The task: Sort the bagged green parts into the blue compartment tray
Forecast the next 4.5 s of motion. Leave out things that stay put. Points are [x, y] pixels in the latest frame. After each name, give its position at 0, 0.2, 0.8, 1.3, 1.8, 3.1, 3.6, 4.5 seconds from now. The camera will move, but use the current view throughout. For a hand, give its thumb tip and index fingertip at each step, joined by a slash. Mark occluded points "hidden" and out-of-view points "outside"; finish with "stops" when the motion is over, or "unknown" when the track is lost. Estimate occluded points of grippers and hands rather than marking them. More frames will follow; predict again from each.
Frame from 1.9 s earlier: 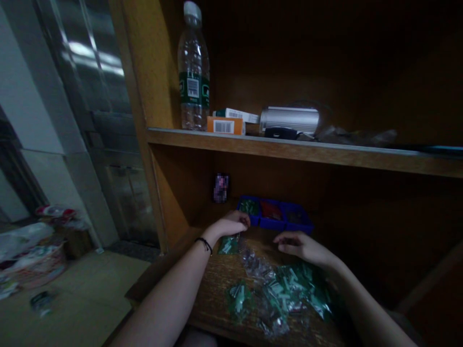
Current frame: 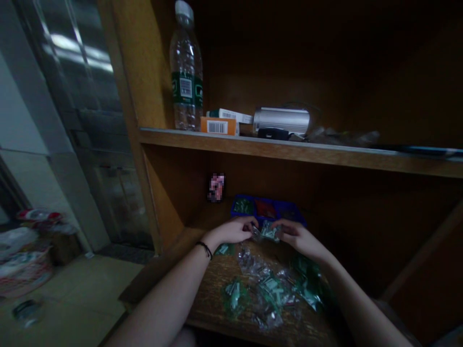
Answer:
small bag of green parts: [270, 231] [266, 230] [264, 239] [261, 238] [263, 237] [227, 200] [238, 202] [241, 205]
small clear bag of parts: [257, 233] [259, 236] [260, 228] hidden hidden [286, 217] stops
left hand: [251, 235]/[259, 229] [254, 237]/[260, 235] [260, 229]/[258, 228] [260, 232]/[262, 232] [263, 240]/[265, 220] [227, 199]/[227, 198] [237, 205]/[235, 200] [237, 208]/[238, 208]
right hand: [278, 234]/[271, 229] [276, 237]/[269, 227] [272, 238]/[266, 237] [270, 239]/[263, 237] [273, 237]/[265, 224] [292, 218]/[288, 216] [294, 220]/[289, 220] [288, 224]/[282, 224]

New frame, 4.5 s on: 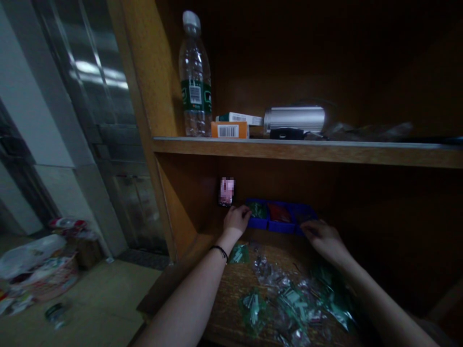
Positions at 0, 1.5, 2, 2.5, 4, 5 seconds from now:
small clear bag of parts: hidden [261, 264] [264, 267] [274, 250] [301, 221] [302, 220]
small clear bag of parts: hidden hidden hidden hidden [253, 241] [267, 242]
left hand: [249, 212]/[250, 212] [253, 215]/[253, 218] [263, 227]/[267, 228] [261, 250]/[267, 242] [256, 241]/[258, 236] [276, 239]/[271, 233]
right hand: [306, 228]/[299, 229] [289, 242]/[283, 243] [274, 279]/[274, 269] [286, 252]/[290, 257] [302, 229]/[296, 226] [302, 225]/[297, 224]

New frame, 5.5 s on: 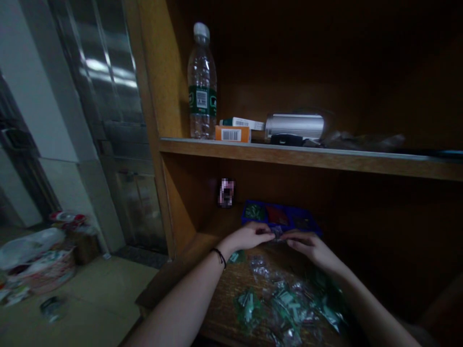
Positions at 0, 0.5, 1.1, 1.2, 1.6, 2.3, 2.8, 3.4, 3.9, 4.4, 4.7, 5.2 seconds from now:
small clear bag of parts: [278, 234] [298, 226] [299, 221] [299, 221] hidden hidden hidden hidden hidden hidden hidden hidden
small clear bag of parts: hidden hidden [257, 263] [257, 263] [260, 261] [270, 236] [280, 232] [272, 237] [269, 237] [302, 223] [303, 222] hidden
small clear bag of parts: hidden hidden hidden hidden [263, 267] [267, 248] [269, 253] [268, 256] [269, 261] [269, 246] [272, 248] [290, 234]
left hand: [274, 236]/[271, 240] [265, 261]/[266, 249] [263, 250]/[261, 251] [265, 246]/[262, 247] [260, 274]/[263, 252] [273, 236]/[271, 234] [277, 244]/[275, 239] [276, 247]/[274, 241] [275, 254]/[274, 239] [272, 235]/[269, 231] [274, 236]/[272, 231] [275, 243]/[274, 242]
right hand: [288, 240]/[281, 240] [301, 229]/[296, 227] [295, 235]/[289, 235] [295, 236]/[289, 236] [294, 237]/[287, 238] [284, 249]/[276, 243] [289, 239]/[283, 244] [286, 242]/[278, 241] [282, 246]/[272, 244] [307, 225]/[301, 222] [285, 250]/[276, 247] [302, 228]/[298, 235]

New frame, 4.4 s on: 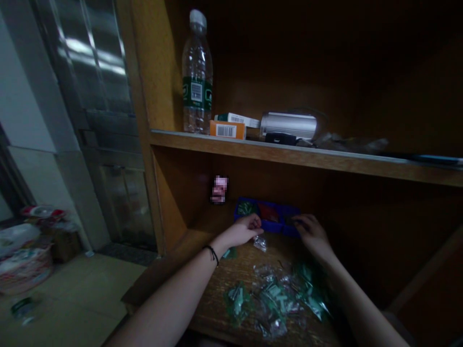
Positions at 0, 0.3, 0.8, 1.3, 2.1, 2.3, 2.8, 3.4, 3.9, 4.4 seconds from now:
small clear bag of parts: [260, 243] [262, 245] [280, 231] [292, 220] [294, 220] hidden hidden hidden hidden hidden
small clear bag of parts: hidden hidden hidden [263, 272] [273, 269] [267, 253] [268, 245] [279, 231] [280, 224] [281, 217]
small clear bag of parts: hidden hidden hidden hidden hidden hidden hidden [260, 230] [265, 239] [278, 218]
left hand: [263, 232]/[260, 228] [264, 233]/[263, 228] [265, 240]/[265, 239] [267, 251]/[267, 247] [274, 283]/[269, 269] [274, 258]/[268, 252] [272, 242]/[270, 240] [268, 236]/[265, 232] [269, 234]/[267, 237] [269, 230]/[265, 224]
right hand: [296, 222]/[291, 220] [275, 246]/[266, 243] [292, 225]/[287, 232] [295, 224]/[290, 224] [286, 239]/[280, 239] [286, 237]/[281, 232] [282, 244]/[275, 244] [287, 230]/[284, 236] [281, 240]/[274, 240] [291, 223]/[284, 224]

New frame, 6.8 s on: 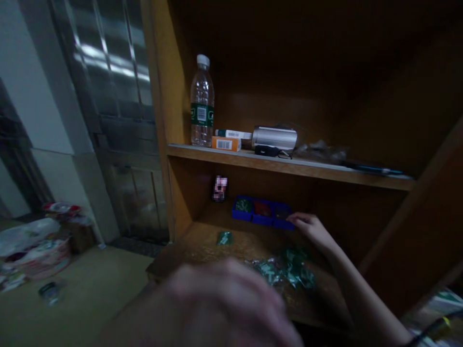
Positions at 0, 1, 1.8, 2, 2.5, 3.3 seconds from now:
small bag of green parts: [224, 238] [224, 238] [235, 230] [237, 229] [234, 210] [247, 202]
pile of green and clear bags: [286, 270] [265, 254] [263, 248] stops
left hand: [221, 280]/[241, 245] [257, 264]/[264, 248] [246, 236]/[251, 229] [238, 235]/[241, 226] [236, 217]/[238, 213] [243, 204]/[247, 201]
right hand: [293, 220]/[287, 223] [266, 260]/[263, 244] [283, 238]/[280, 233] [288, 239]/[284, 235] [289, 231]/[286, 230] [277, 221]/[275, 224]

